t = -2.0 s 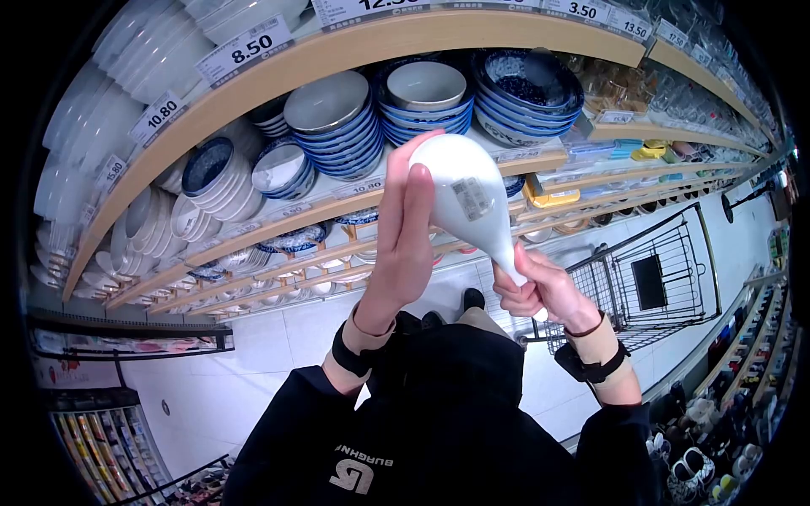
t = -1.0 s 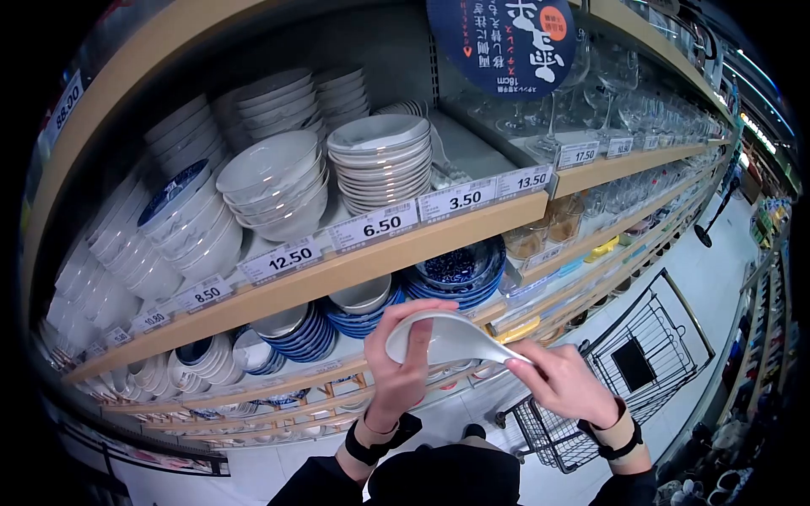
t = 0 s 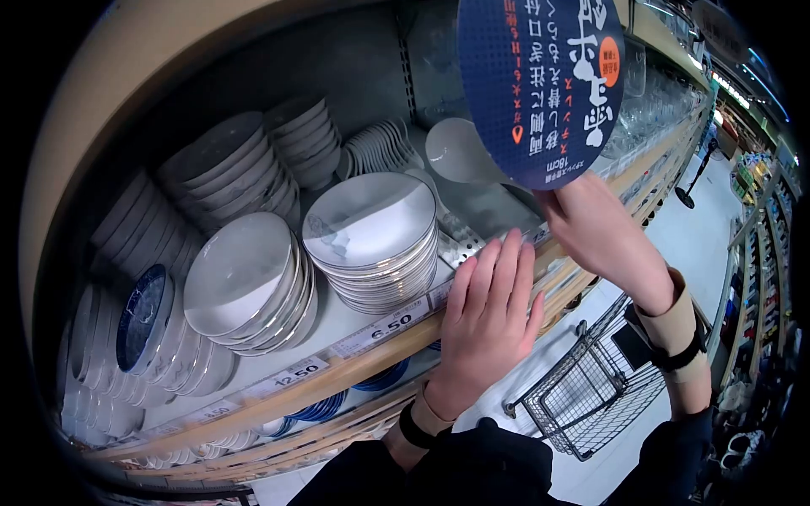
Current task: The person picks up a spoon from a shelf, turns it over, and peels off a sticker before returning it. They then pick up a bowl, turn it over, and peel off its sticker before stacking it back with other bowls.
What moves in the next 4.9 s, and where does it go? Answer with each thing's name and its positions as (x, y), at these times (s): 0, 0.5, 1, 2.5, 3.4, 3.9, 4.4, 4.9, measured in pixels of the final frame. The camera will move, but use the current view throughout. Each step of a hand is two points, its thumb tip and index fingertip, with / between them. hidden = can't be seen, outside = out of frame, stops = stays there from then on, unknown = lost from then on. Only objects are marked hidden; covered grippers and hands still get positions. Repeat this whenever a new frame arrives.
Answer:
large white ceramic spoon: (471, 158) (446, 149) (438, 156) hidden hidden hidden (431, 173) (433, 160)
left hand: (531, 295)/(523, 252) (521, 303)/(528, 259) (513, 306)/(529, 258) (514, 298)/(524, 262) (514, 299)/(524, 262) (515, 299)/(522, 263) (534, 271)/(531, 227) (535, 264)/(526, 226)
right hand: (543, 188)/(541, 184) (489, 176)/(481, 171) (477, 181)/(468, 167) (481, 197)/(489, 184) (466, 196)/(480, 191) (465, 196)/(483, 201) (471, 176)/(473, 168) (451, 113)/(464, 99)

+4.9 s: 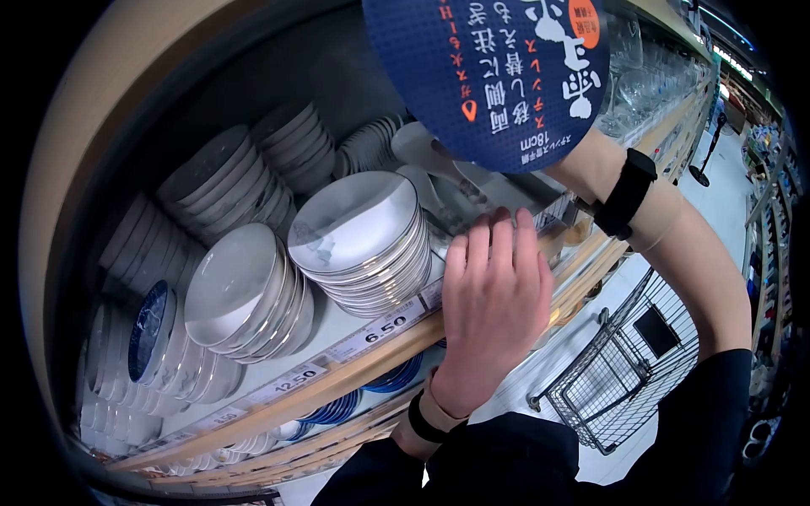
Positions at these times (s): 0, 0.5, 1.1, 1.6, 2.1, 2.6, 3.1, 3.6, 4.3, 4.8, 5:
large white ceramic spoon: (430, 154) (431, 155) (428, 155) (427, 167) (444, 182) (432, 151) stops
left hand: (536, 256)/(523, 215) (532, 258)/(519, 214) (533, 256)/(519, 211) (534, 255)/(517, 212) (535, 254)/(523, 217) (550, 330)/(558, 307) (517, 380)/(516, 369) (537, 392)/(538, 377) (372, 452)/(371, 446) (301, 458)/(294, 452) (288, 449)/(281, 443)
right hand: (437, 103)/(451, 88) (446, 181)/(458, 154) (450, 184)/(470, 181) (472, 195)/(467, 175) (476, 201)/(482, 178) (569, 274)/(573, 246) (546, 382)/(543, 373) (536, 397)/(531, 386) (424, 444)/(416, 439) (375, 455)/(366, 452) (359, 455)/(349, 452)

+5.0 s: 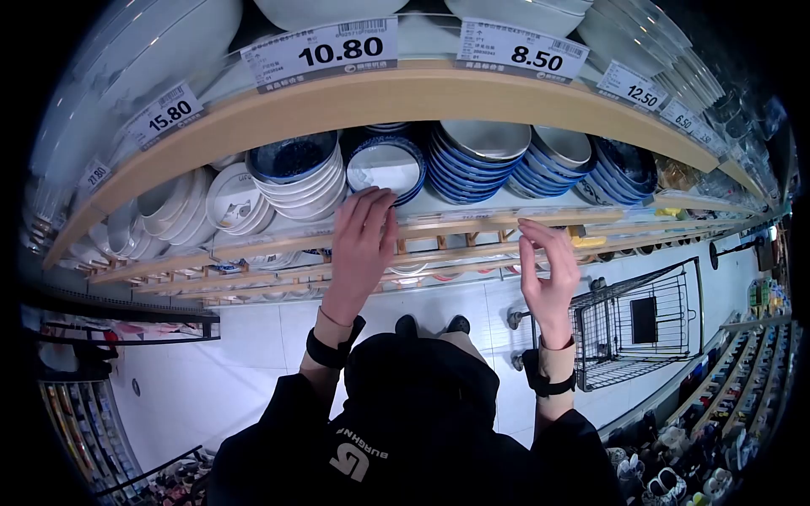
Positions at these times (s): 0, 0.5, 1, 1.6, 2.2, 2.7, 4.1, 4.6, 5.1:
small shallow white bowl: (383, 170) (383, 170) (384, 177) (429, 212) (499, 248) (561, 262) (662, 218) (660, 214) (654, 215)
left hand: (391, 214)/(392, 199) (394, 205)/(393, 195) (384, 202)/(387, 195) (418, 253)/(428, 246) (513, 292)/(512, 220) (572, 292)/(585, 244) (696, 219)/(672, 190) (687, 220)/(674, 196) (681, 220)/(668, 182)
right hand: (525, 242)/(526, 231) (465, 243)/(463, 228) (414, 220)/(406, 189) (453, 224)/(447, 204) (521, 245)/(511, 227) (570, 250)/(555, 248) (672, 241)/(686, 222) (685, 219)/(680, 204) (677, 225)/(667, 200)

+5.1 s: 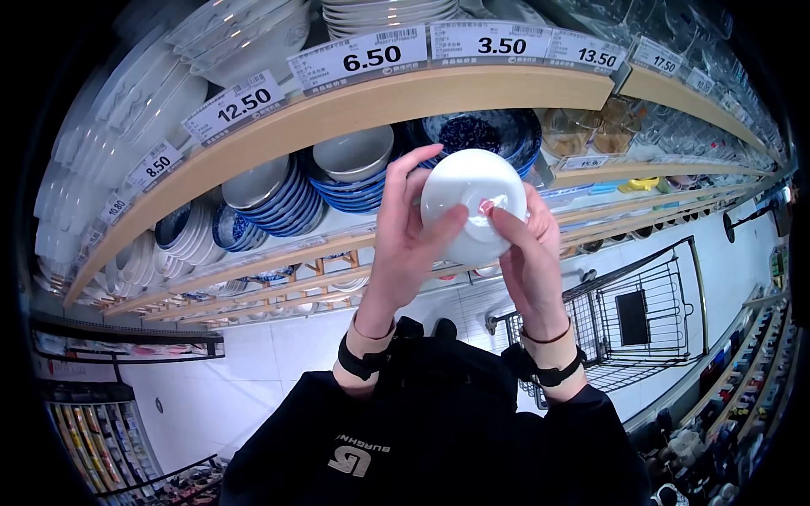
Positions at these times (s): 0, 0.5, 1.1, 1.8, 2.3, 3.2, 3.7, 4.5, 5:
small shallow white bowl: (473, 206) (482, 197) (442, 212) (438, 205) (464, 191) outside outside outside outside
left hand: (470, 210)/(446, 154) (457, 214)/(440, 152) (388, 188)/(441, 157) (385, 182)/(441, 169) (517, 253)/(422, 124) (413, 123)/(382, 49) (400, 94)/(388, 28) (400, 101)/(397, 35) (395, 24)/outside
right hand: (496, 215)/(492, 178) (476, 239)/(483, 204) (468, 249)/(473, 217) (463, 233)/(460, 213) (486, 233)/(481, 212) (532, 28)/outside outside outside outside

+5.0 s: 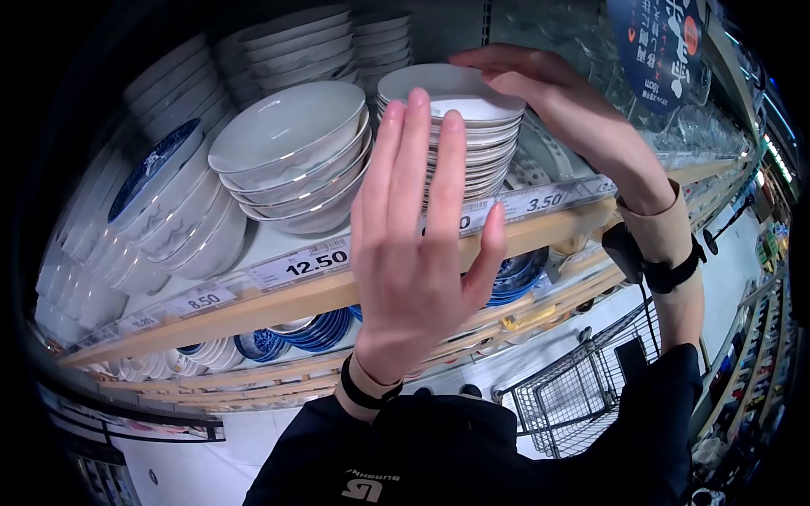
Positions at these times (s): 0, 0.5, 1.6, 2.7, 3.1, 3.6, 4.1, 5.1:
small shallow white bowl: (452, 94) (452, 94) (434, 93) (475, 94) (458, 93) (474, 95) (455, 99) (448, 100)
left hand: (479, 204)/(455, 120) (475, 212)/(434, 134) (463, 239)/(427, 159) (496, 151)/(505, 111) (488, 138)/(494, 119) (478, 153)/(454, 101) (462, 169)/(401, 122) (455, 176)/(392, 124)
right hand: (495, 78)/(457, 66) (498, 69)/(474, 53) (483, 145)/(454, 110) (544, 114)/(518, 88) (519, 95)/(487, 83) (537, 127)/(494, 77) (513, 163)/(487, 82) (501, 185)/(483, 68)

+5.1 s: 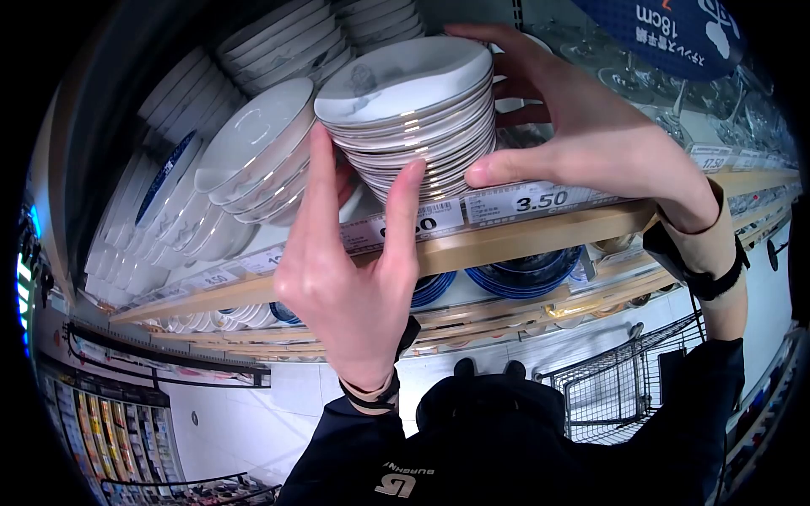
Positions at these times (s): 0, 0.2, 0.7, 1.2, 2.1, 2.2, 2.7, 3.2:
left hand: (412, 171)/(321, 127) (394, 169)/(333, 123) (384, 204)/(325, 160) (394, 232)/(353, 182) (385, 246)/(348, 204) (388, 243)/(349, 204) (385, 239)/(342, 189) (406, 225)/(351, 144)
right hand: (472, 180)/(453, 33) (475, 188)/(451, 41) (485, 115)/(463, 0) (386, 20)/(384, 46) (438, 13)/(435, 24) (459, 14)/(452, 28) (462, 6)/(452, 35) (434, 128)/(443, 39)

